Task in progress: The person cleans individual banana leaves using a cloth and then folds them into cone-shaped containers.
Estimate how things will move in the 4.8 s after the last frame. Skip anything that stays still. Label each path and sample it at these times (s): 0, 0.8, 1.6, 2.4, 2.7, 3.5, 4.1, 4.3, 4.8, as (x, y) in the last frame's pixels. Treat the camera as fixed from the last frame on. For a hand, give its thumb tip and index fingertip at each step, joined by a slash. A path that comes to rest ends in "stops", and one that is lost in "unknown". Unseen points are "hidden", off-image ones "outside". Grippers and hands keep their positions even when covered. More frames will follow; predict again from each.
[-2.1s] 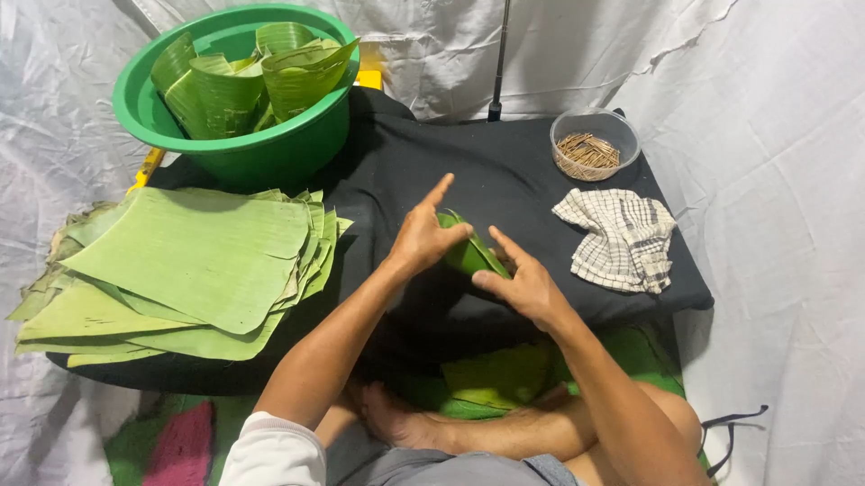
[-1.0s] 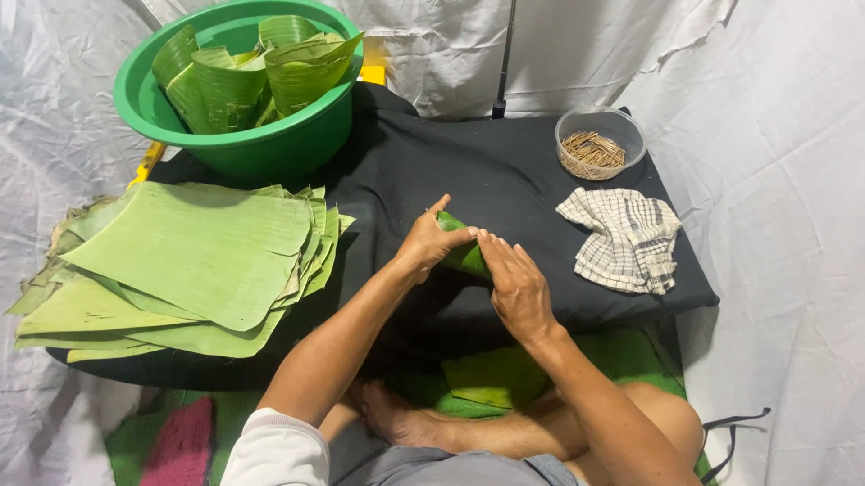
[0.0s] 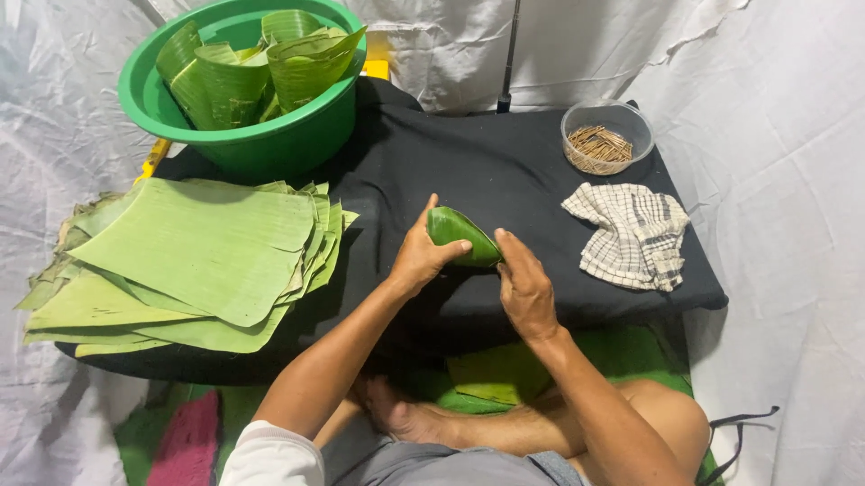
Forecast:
banana leaf cone: (466, 238) (464, 249) (468, 248) (470, 203) (474, 200) (470, 225) (469, 240) (480, 231) (505, 212)
left hand: (469, 248)/(432, 197) (474, 234)/(438, 206) (472, 234)/(444, 193) (488, 232)/(459, 212) (494, 230)/(458, 212) (472, 216)/(439, 167) (475, 230)/(463, 223) (491, 223)/(477, 217) (506, 201)/(489, 197)
right hand: (501, 263)/(496, 233) (488, 255)/(484, 247) (486, 276)/(489, 245) (509, 242)/(502, 230) (507, 249)/(504, 235) (505, 269)/(509, 240) (502, 270)/(501, 245) (513, 260)/(512, 235) (561, 211)/(558, 191)

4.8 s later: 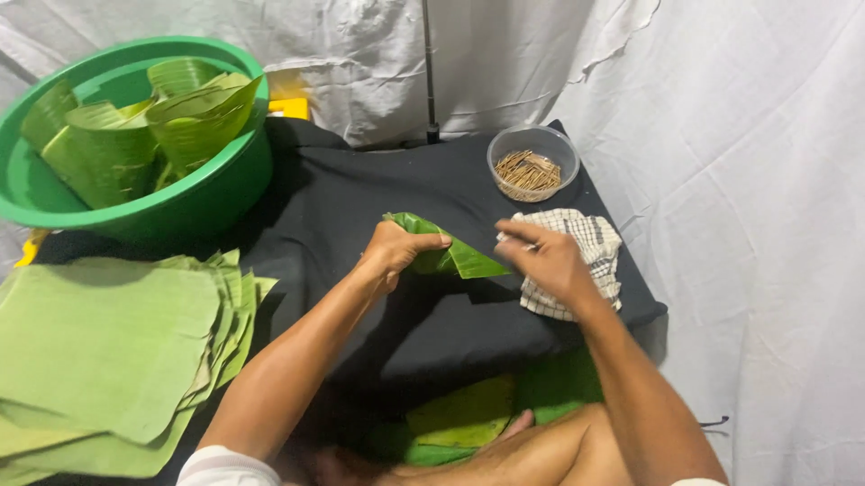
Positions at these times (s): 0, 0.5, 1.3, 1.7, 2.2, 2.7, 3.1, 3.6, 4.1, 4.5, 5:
banana leaf cone: (449, 254) (455, 235) (448, 246) (441, 246) (424, 236) (403, 259) (405, 273) (398, 276) (404, 282) (409, 281) (412, 283)
small wooden toothpick: hidden hidden hidden (521, 160) (520, 160) (498, 197) (477, 231) (445, 285) (433, 290) stops
left hand: (448, 243)/(431, 238) (455, 226)/(442, 225) (452, 241)/(441, 238) (445, 239)/(433, 236) (422, 225)/(407, 227) (405, 245)/(390, 245) (399, 259)/(385, 261) (404, 270)/(385, 271) (403, 274)/(386, 274) (398, 275)/(386, 274) (406, 280)/(391, 277)
right hand: (503, 252)/(499, 229) (539, 169)/(527, 170) (526, 173)/(526, 172) (527, 166)/(528, 159) (523, 162)/(526, 149) (445, 276)/(442, 269) (450, 273)/(452, 277) (448, 287)/(443, 286) (438, 291)/(434, 286) (439, 296)/(434, 283) (441, 293)/(458, 286)

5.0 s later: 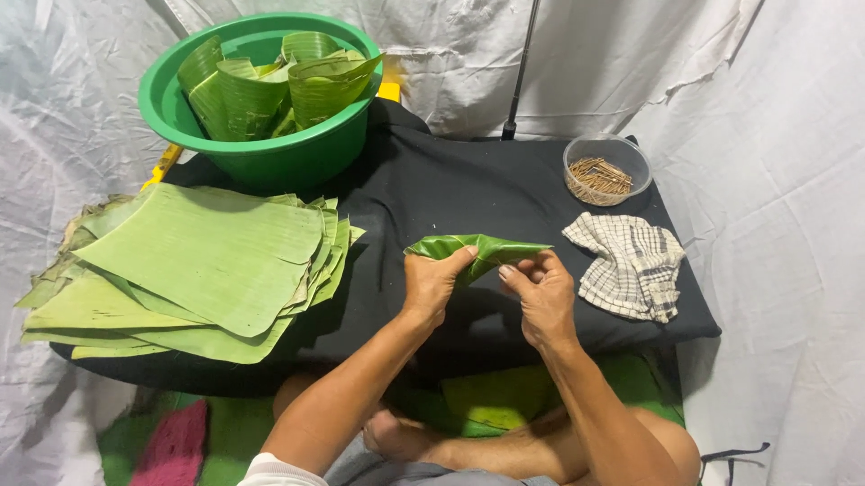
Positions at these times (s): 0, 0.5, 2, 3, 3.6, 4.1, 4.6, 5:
banana leaf cone: (478, 254) (486, 256) (479, 246) (523, 235) (508, 237) (507, 231) (489, 257) (500, 286)
small wooden toothpick: (497, 266) (498, 269) (498, 277) (476, 259) hidden hidden hidden hidden
left hand: (474, 249)/(459, 247) (482, 259)/(470, 255) (453, 206)/(446, 199) (502, 276)/(478, 223) (493, 264)/(495, 233) (490, 260)/(482, 223) (497, 280)/(488, 245) (489, 276)/(489, 245)
right hand: (503, 266)/(520, 263) (502, 268)/(523, 267) (526, 283)/(525, 269) (506, 269)/(523, 247) (505, 266)/(526, 240) (503, 273)/(525, 249) (507, 281)/(510, 268) (514, 284)/(531, 250)

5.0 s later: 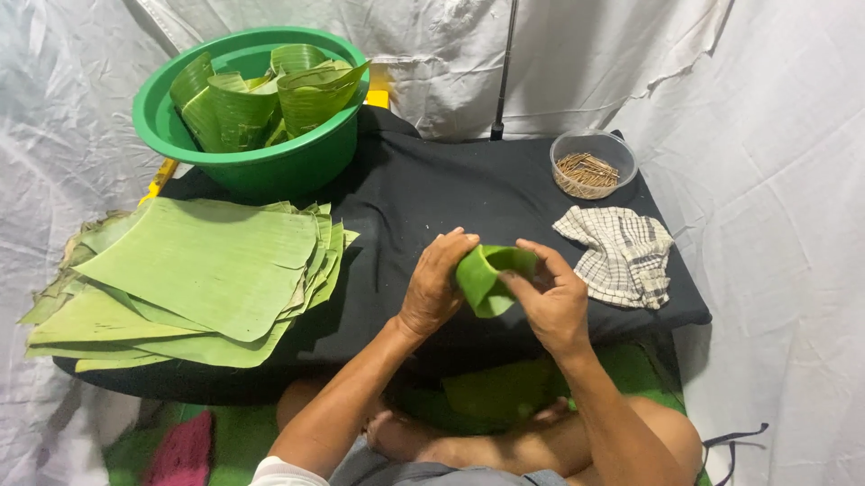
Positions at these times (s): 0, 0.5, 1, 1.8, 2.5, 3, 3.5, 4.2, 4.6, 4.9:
banana leaf cone: (489, 278) (497, 270) (491, 263) (502, 266) (495, 268) (491, 268) (485, 281) (482, 275) (499, 267) (500, 254)
left hand: (479, 270)/(477, 239) (475, 286)/(483, 240) (489, 313)/(484, 230) (482, 303)/(486, 238) (471, 290)/(470, 250) (469, 300)/(474, 259) (457, 294)/(482, 284) (457, 280)/(478, 275) (475, 301)/(474, 256) (466, 288)/(466, 254)
right hand: (502, 276)/(517, 242) (532, 255)/(531, 244) (501, 281)/(510, 251) (519, 256)/(515, 261) (528, 293)/(527, 282) (530, 301)/(526, 259) (531, 299)/(526, 291) (529, 279)/(519, 255) (539, 246)/(537, 238) (533, 256)/(543, 215)

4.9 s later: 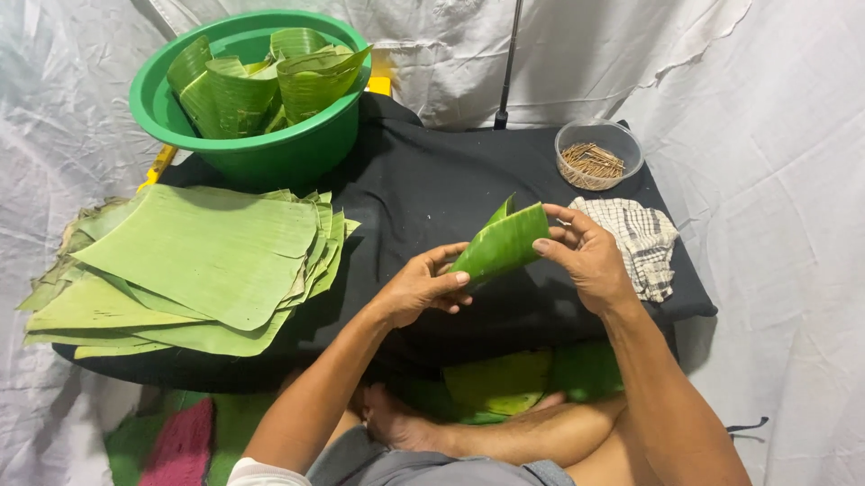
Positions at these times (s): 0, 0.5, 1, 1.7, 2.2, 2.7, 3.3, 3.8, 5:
banana leaf cone: (500, 244) (496, 235) (492, 241) (442, 203) (298, 64) (218, 18) (241, 78) (193, 123) (193, 123)
flat banana leaf sheet: (205, 252) (205, 252) (205, 252) (205, 252) (205, 252) (205, 252) (205, 252) (205, 252) (216, 237)
left hand: (466, 279)/(466, 245) (470, 275)/(464, 239) (475, 267)/(469, 244) (436, 237)/(415, 191) (284, 107)/(215, 14) (217, 56)/outside (231, 86)/(195, 54) (215, 102)/(171, 62) (105, 224)/(95, 212)
right hand: (534, 246)/(545, 205) (535, 234)/(554, 205) (512, 250)/(529, 215) (443, 242)/(456, 196) (308, 118)/(293, 73) (223, 66)/(211, 23) (261, 107)/(256, 51) (267, 159)/(272, 130) (309, 191)/(308, 183)

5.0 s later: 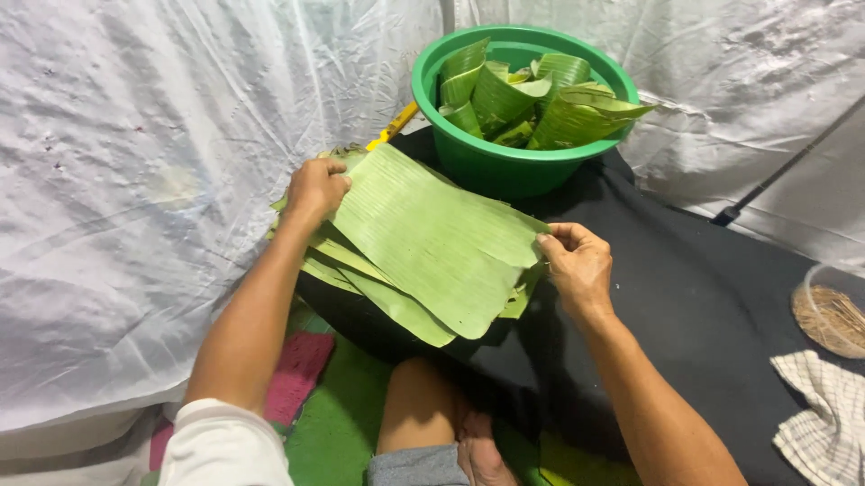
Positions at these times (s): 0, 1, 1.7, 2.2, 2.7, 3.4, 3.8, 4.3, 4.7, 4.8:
flat banana leaf sheet: (435, 240) (681, 378) (721, 398) (739, 397) stops
white checkered cloth: (824, 421) (824, 421) outside (626, 339) (740, 392) (765, 376) (643, 349) (773, 405) (739, 377) (633, 356)
left hand: (349, 185)/(345, 172) (565, 325)/(584, 311) (578, 352)/(592, 325) (602, 352)/(609, 318) (600, 355)/(598, 322) stops
right hand: (541, 239)/(542, 231) (811, 398)/(818, 387) outside (641, 356)/(661, 329) (742, 382)/(761, 368) (827, 405)/(830, 382) (640, 338)/(654, 324) (785, 392)/(801, 382) (780, 388)/(785, 374) (674, 363)/(677, 348)

